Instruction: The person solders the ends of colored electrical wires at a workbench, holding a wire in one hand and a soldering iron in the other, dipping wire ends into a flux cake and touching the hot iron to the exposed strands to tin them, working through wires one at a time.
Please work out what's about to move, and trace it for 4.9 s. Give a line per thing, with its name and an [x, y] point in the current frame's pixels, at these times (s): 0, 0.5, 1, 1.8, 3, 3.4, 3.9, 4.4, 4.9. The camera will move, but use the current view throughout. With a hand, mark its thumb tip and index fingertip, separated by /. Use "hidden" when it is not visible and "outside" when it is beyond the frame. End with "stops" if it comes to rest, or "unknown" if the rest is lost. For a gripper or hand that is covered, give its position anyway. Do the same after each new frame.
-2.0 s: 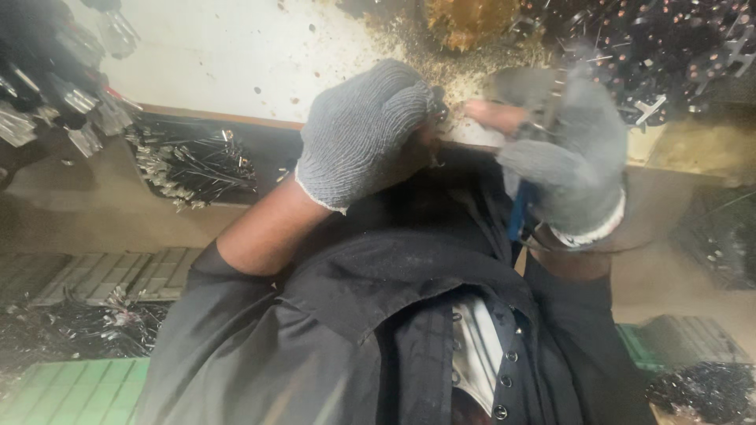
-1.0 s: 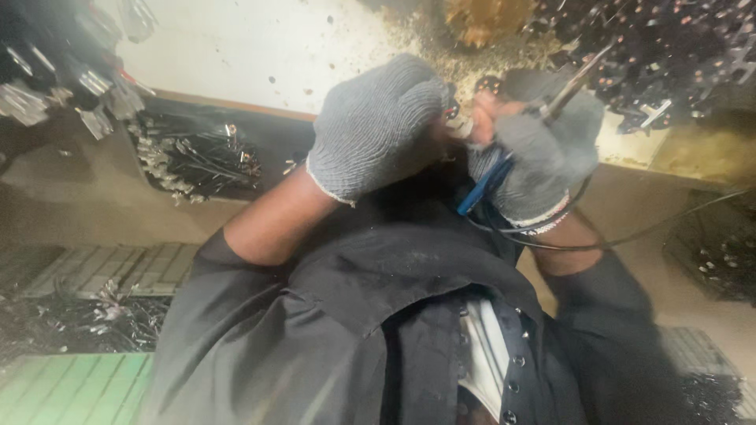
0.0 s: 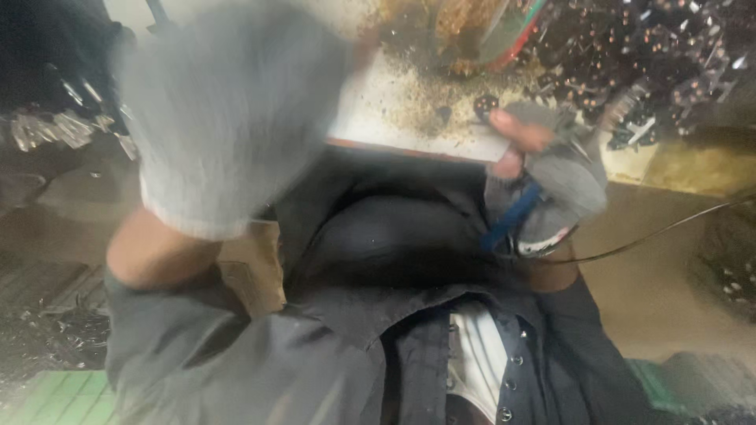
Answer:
blue-handled soldering iron: [546, 179] [512, 148] [521, 163] [558, 187] [546, 173] [539, 174] [543, 158] [516, 151] [530, 186]
black cable with red and green wires: hidden hidden hidden [458, 190] [438, 165] [432, 173] [393, 57] [407, 56] [442, 145]
small round black connector: [486, 106] [473, 109] [471, 116] [470, 118] [470, 118] [470, 118] [470, 121] [463, 122] [454, 122]
right hand: [521, 151]/[510, 142] [488, 141]/[479, 120] [478, 134]/[487, 142] [465, 191]/[479, 190] [459, 173]/[479, 167] [458, 176]/[476, 171] [493, 123]/[504, 128] [474, 132]/[479, 126] [473, 193]/[493, 151]

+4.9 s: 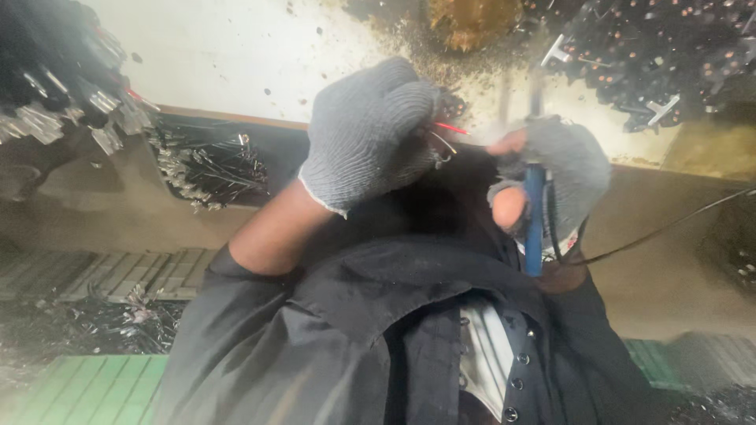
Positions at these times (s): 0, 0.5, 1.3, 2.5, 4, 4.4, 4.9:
blue-handled soldering iron: [535, 175] [511, 197] [501, 195] [502, 199] [533, 134] [569, 169] [562, 168]
black cable with red and green wires: [439, 130] [441, 129] [447, 131] [452, 124] [452, 129] [449, 144] [459, 153]
small round black connector: [450, 105] [450, 105] [450, 105] [450, 105] [452, 102] [460, 105] [463, 90]
left hand: [437, 131]/[427, 115] [433, 139]/[427, 117] [436, 143]/[434, 114] [440, 133]/[433, 111] [449, 135]/[441, 111] [438, 147]/[434, 121] [439, 164]/[433, 146]
right hand: [471, 184]/[495, 136] [480, 187]/[491, 166] [473, 186]/[483, 162] [470, 189]/[483, 169] [467, 113]/[469, 92] [479, 147]/[486, 129] [468, 155]/[480, 140]

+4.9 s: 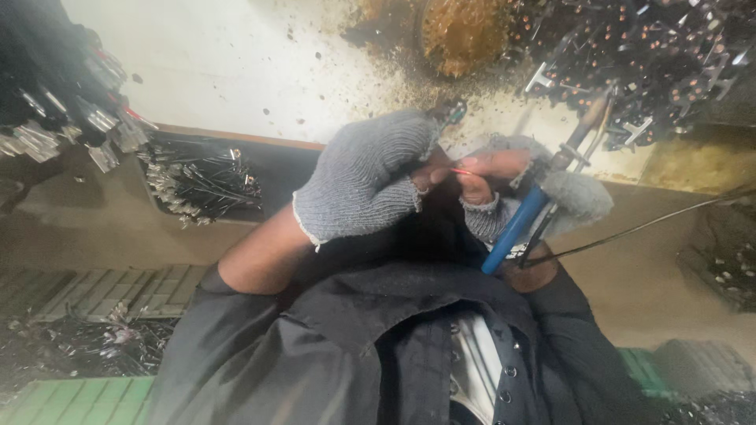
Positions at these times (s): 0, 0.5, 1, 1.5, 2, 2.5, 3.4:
blue-handled soldering iron: [548, 184] [542, 168] [550, 158] [553, 161] [541, 177] [500, 161] [500, 193]
black cable with red and green wires: [451, 170] [442, 162] [388, 50] [382, 63] [444, 179] [433, 133] [434, 129]
small round black connector: [455, 111] [444, 102] outside [444, 78] [483, 161] [432, 117] [438, 119]
left hand: [433, 181]/[427, 163] [450, 176]/[429, 167] [420, 63]/[399, 63] [417, 74]/[395, 73] [443, 208]/[428, 198] [418, 153]/[412, 133] [427, 136]/[422, 129]
right hand: [459, 171]/[470, 157] [460, 171]/[475, 159] [477, 136]/[484, 129] [473, 142]/[481, 136] [462, 170]/[477, 139] [443, 141]/[462, 130] [452, 200]/[476, 157]

